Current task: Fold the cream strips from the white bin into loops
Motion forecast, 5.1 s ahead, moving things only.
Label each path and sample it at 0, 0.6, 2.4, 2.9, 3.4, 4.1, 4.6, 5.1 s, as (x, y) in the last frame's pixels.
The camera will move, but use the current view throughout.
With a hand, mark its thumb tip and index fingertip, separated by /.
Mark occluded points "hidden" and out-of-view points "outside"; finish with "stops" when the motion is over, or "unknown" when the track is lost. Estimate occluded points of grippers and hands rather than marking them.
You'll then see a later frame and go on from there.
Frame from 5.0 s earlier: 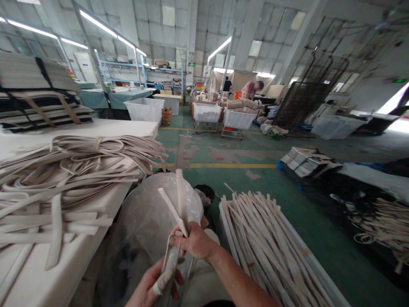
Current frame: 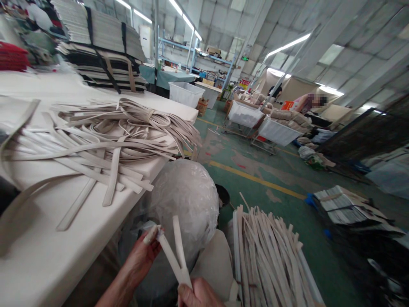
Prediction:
cream fabric strip: (171, 259) (169, 241) (175, 249) (177, 247) (179, 247) (191, 260) (185, 268) (188, 239)
cream fabric strip: (180, 249) (179, 235) hidden hidden (204, 224) (223, 200) (213, 209) (205, 218)
clear plastic sleeve: (151, 228) (159, 226) (168, 240) (169, 239) (174, 240) (189, 260) (185, 268) (188, 239)
left hand: (159, 228)/(159, 228) (173, 242)/(177, 243) (188, 263)/(196, 252) (190, 259)/(195, 248) (188, 256)/(198, 252) (179, 241)/(189, 258) (165, 228)/(166, 220) (189, 242)/(192, 233)
right hand: (177, 282)/outside (177, 259)/(171, 284) unknown

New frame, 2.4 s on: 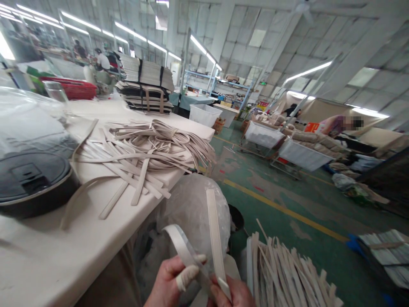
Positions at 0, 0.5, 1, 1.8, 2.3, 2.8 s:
cream fabric strip: (187, 254) (188, 253) (189, 255) (199, 274) (192, 285) (198, 252)
cream fabric strip: hidden hidden (215, 238) (234, 216) (224, 225) (215, 233)
clear plastic sleeve: (181, 245) (181, 244) (185, 247) (197, 274) (192, 285) (198, 252)
left hand: (198, 269)/(205, 264) (199, 266)/(204, 259) (198, 264)/(207, 265) (188, 254)/(196, 275) (177, 238)/(177, 230) (199, 253)/(201, 246)

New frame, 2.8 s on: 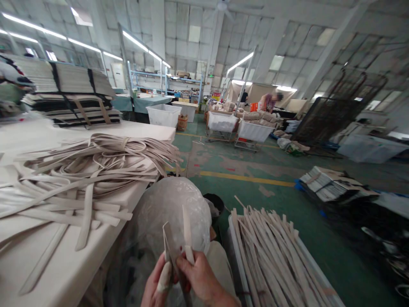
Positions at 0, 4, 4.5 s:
cream fabric strip: (187, 232) hidden (219, 241)
left hand: (171, 262)/(178, 252) outside (170, 279)/(170, 276)

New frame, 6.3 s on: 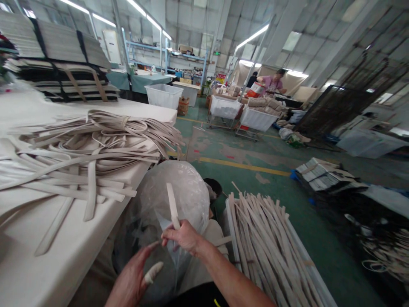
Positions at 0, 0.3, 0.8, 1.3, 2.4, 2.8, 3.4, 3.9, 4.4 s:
cream fabric strip: (173, 207) (171, 200) (174, 199) (184, 216) (163, 269) (167, 265) (162, 241) (164, 242) (167, 247)
clear plastic sleeve: (160, 243) (167, 266) (171, 252) (147, 237) (141, 236) (142, 236) (153, 226) (152, 232) (150, 235)
right hand: (159, 234)/(162, 240) (159, 232)/(160, 237) (163, 225)/(164, 233) (179, 234)/(175, 239) unknown

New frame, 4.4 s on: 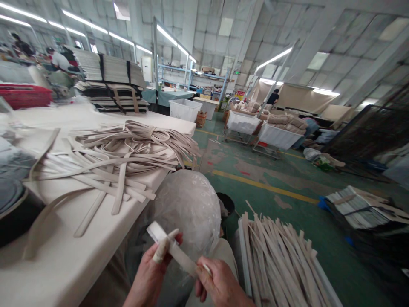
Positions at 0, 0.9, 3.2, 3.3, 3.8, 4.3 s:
cream fabric strip: (178, 254) (179, 251) (205, 286) (184, 289) (173, 248) (188, 253)
clear plastic sleeve: (164, 239) (169, 242) (199, 282) (182, 286) (173, 248) (188, 253)
left hand: (171, 245)/(181, 240) (176, 244)/(183, 239) (159, 236)/(161, 228) (165, 233)/(167, 227) (176, 243)/(187, 237) (188, 259)/(187, 263)
right hand: (193, 263)/(194, 287) (191, 259)/(193, 279) (256, 263)/(251, 280) (218, 265)/(221, 286) (173, 256)/(181, 275) (188, 245)/(187, 237)

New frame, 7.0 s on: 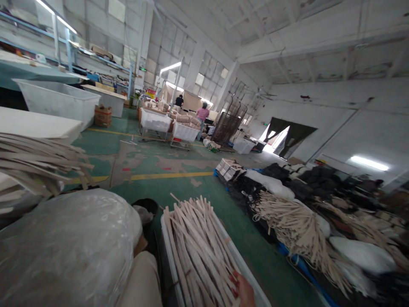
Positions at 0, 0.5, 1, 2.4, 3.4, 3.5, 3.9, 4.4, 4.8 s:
clear plastic sleeve: hidden hidden hidden hidden hidden hidden (89, 300) outside outside

